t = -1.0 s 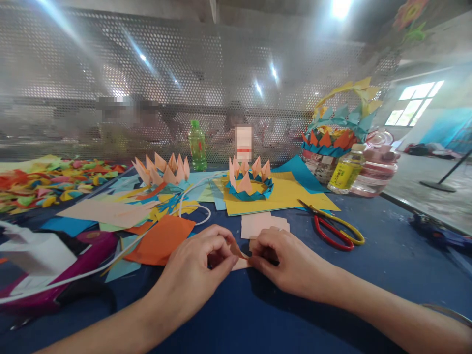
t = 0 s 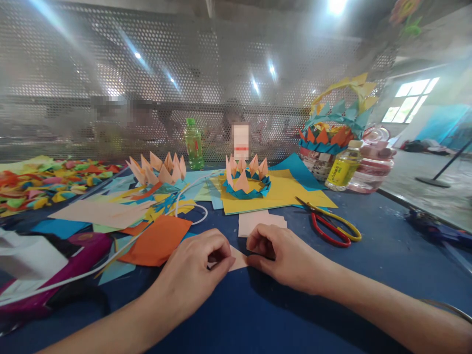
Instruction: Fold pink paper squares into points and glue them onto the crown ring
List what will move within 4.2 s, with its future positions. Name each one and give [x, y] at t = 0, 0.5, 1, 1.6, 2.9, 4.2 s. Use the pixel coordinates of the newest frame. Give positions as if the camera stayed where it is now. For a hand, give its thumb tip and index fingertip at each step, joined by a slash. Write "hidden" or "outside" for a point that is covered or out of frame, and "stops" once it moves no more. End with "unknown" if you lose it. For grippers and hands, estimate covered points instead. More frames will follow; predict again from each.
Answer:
left hand: [243, 256]/[242, 268] [235, 257]/[251, 238] [231, 284]/[267, 269] [228, 274]/[267, 265] [232, 288]/[255, 278] [227, 288]/[248, 284]
right hand: [270, 261]/[272, 254] [277, 259]/[270, 249] [275, 257]/[268, 250] [271, 260]/[273, 265] [268, 260]/[270, 255] [272, 243]/[252, 244]

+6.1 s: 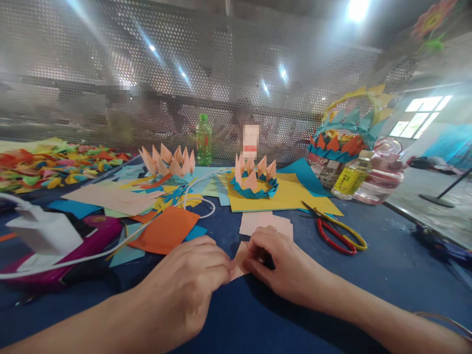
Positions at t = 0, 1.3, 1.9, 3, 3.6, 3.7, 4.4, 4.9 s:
folded pink paper piece: [238, 262] [244, 260] [245, 259] [250, 267] [246, 264] [247, 265] [244, 260] [244, 260]
right hand: [271, 260]/[269, 266] [281, 254]/[272, 254] [281, 254]/[267, 245] [276, 254]/[272, 247] [288, 275]/[265, 264] [277, 281]/[268, 269] [276, 269]/[279, 275] [272, 269]/[285, 273]

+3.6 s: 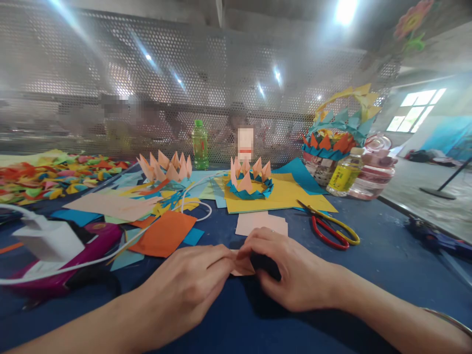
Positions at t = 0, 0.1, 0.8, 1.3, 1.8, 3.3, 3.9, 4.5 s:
folded pink paper piece: [242, 264] [242, 264] [240, 260] [240, 260] [241, 259] [234, 261] [237, 261] [240, 250]
left hand: [242, 274]/[262, 274] [244, 276]/[261, 275] [249, 262]/[246, 277] [250, 258]/[240, 274] [251, 259]/[239, 273] [223, 291]/[241, 295] [219, 288]/[251, 279] [228, 273]/[249, 264]
right hand: [283, 273]/[260, 263] [273, 279]/[263, 268] [271, 267]/[274, 273] [268, 267]/[280, 271] [266, 263]/[276, 265] [262, 268]/[272, 264] [257, 253]/[251, 243] [265, 251]/[257, 254]

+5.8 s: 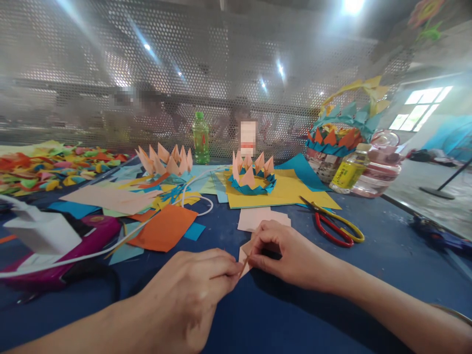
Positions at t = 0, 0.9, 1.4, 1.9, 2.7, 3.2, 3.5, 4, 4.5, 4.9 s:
folded pink paper piece: [245, 259] [245, 257] [246, 256] [247, 255] [249, 253] [247, 255] [245, 256] [248, 205] [229, 192] [234, 197]
left hand: [234, 286]/[268, 284] [231, 277]/[254, 294] [232, 280]/[267, 283] [233, 287]/[266, 287] [233, 287]/[260, 289] [225, 286]/[262, 294] [239, 276]/[265, 283] [267, 221]/[263, 220] [261, 191]/[256, 198] [259, 189]/[261, 197]
right hand: [269, 258]/[274, 263] [267, 252]/[274, 264] [267, 254]/[275, 264] [271, 252]/[273, 251] [258, 263]/[271, 243] [267, 249]/[273, 236] [269, 246]/[275, 236] [271, 202]/[271, 195] [264, 204]/[262, 215] [257, 219]/[262, 229]

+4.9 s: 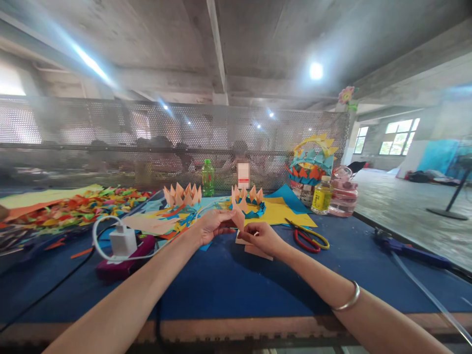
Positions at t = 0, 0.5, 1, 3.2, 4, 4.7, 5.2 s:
folded pink paper piece: [238, 218] [238, 222] [237, 222] [237, 217] [226, 218] stops
blue hot glue gun: [406, 248] [406, 248] [406, 248] [382, 239] [279, 203] [267, 212] [269, 216]
left hand: [255, 212]/[256, 217] [259, 213]/[257, 219] [257, 212]/[257, 219] [255, 213]/[252, 215] [247, 208]/[245, 214] stops
right hand: [254, 233]/[258, 242] [254, 237]/[257, 243] [255, 237]/[260, 244] [413, 247]/[412, 240] [288, 221]/[288, 217] [277, 230]/[276, 226] [276, 232]/[280, 228]

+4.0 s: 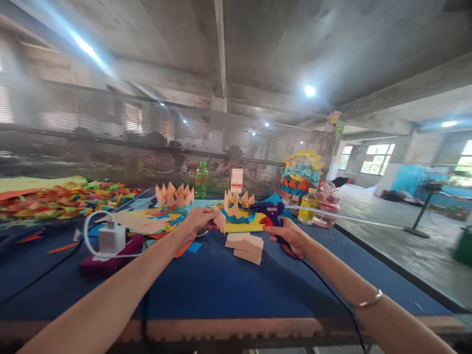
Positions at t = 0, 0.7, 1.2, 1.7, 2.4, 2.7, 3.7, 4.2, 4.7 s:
blue hot glue gun: [271, 209] [255, 217] [258, 221] [253, 231] [248, 237] stops
right hand: [279, 226]/[278, 223] [268, 234]/[267, 230] [266, 236]/[270, 233] [260, 243]/[268, 244] [259, 249]/[268, 251] stops

